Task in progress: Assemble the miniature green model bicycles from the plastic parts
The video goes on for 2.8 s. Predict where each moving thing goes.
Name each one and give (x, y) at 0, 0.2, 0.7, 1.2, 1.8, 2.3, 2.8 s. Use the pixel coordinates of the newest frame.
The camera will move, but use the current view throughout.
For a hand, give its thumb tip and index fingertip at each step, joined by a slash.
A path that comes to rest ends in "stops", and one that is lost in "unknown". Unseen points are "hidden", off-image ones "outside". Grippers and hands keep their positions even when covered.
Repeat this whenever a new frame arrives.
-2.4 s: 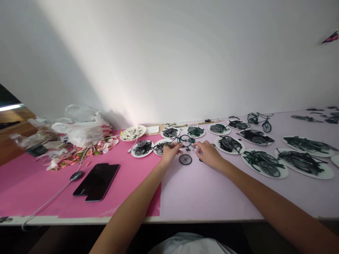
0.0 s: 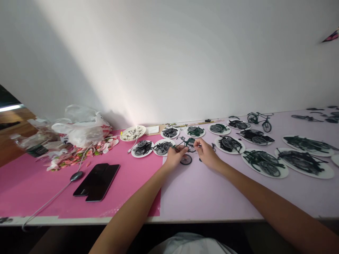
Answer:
right hand: (196, 147)/(195, 147) (196, 147)/(196, 147) (196, 148)/(195, 147) (197, 148)/(195, 147) (196, 147)/(195, 146) (199, 140)/(200, 140) (206, 136)/(205, 135)

